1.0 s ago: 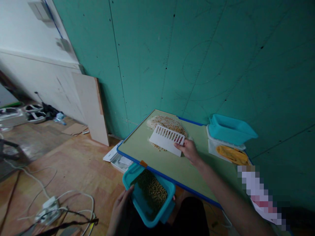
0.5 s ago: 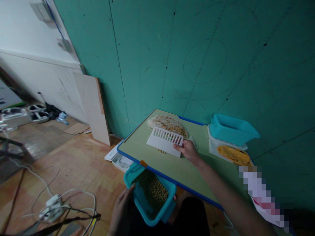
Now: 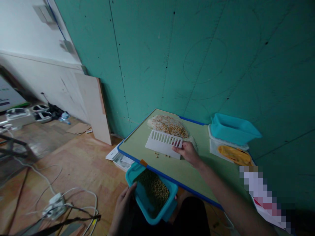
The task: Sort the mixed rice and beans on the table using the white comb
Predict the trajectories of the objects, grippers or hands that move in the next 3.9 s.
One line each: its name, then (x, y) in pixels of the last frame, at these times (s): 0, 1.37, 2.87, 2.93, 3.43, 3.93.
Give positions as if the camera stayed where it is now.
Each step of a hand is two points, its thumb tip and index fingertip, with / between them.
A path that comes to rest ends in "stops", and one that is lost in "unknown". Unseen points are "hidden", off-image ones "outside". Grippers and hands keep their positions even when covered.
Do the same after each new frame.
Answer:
white slotted plastic comb: (164, 144) (174, 150) (172, 159) (172, 160) (169, 145) (167, 144)
teal container with beans: hidden (153, 190) (147, 186) stops
right hand: (171, 147)/(170, 146) (183, 158)/(180, 158) (181, 165)/(177, 164) (181, 167)/(177, 167) (176, 154)/(174, 154) (174, 149)/(172, 149)

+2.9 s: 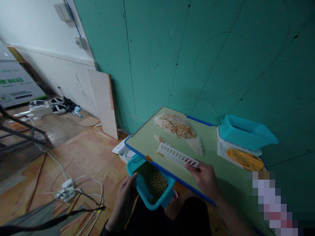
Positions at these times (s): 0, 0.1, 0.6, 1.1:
white slotted plastic comb: (178, 157) (177, 159) (175, 144) (173, 142)
right hand: (186, 164)/(183, 163) (186, 167)/(183, 166) (182, 152)/(180, 152) (180, 148)/(178, 148)

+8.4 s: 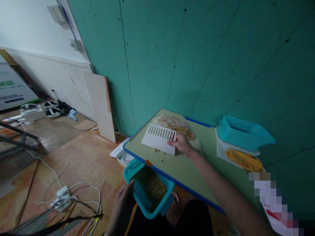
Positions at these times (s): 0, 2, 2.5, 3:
white slotted plastic comb: (159, 138) (160, 139) (155, 145) (155, 153)
left hand: (135, 179)/(137, 181) (134, 179)/(136, 185) stops
right hand: (165, 143)/(166, 141) (166, 142)/(167, 142) (161, 149)/(162, 149) (161, 159)/(161, 160)

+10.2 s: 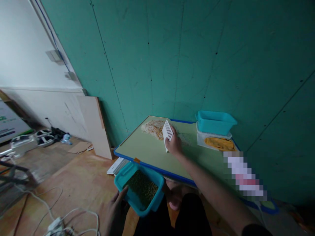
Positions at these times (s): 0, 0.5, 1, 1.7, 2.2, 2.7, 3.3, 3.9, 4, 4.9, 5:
white slotted plastic comb: (167, 134) (166, 135) (166, 134) (163, 133) (157, 131) (146, 128) (150, 129) (153, 133) (154, 131) (157, 130) (158, 127)
teal container with beans: hidden (141, 190) (142, 190) (138, 189) (135, 189) (133, 188) (130, 188) (131, 188) (132, 188) (138, 190) (138, 190)
right hand: (168, 139)/(171, 126) (166, 139)/(167, 125) (166, 138)/(167, 125) (165, 138)/(165, 140) (161, 136)/(162, 138) (151, 130)/(152, 130) (154, 131)/(155, 130) (156, 135)/(158, 132) (157, 134)/(159, 131) (160, 135)/(161, 133) (160, 131)/(162, 129)

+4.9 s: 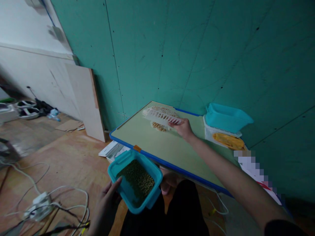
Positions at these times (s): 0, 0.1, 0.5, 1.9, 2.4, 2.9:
white slotted plastic comb: (163, 117) (164, 114) (160, 115) hidden (160, 119) (177, 125)
teal container with beans: (135, 180) (136, 180) (135, 180) (138, 181) (140, 182) (143, 182)
left hand: (122, 178)/(124, 175) (123, 178)/(124, 176) (122, 177)/(122, 175) (126, 178)/(127, 175) (127, 178)/(127, 180) (131, 179)/(131, 177)

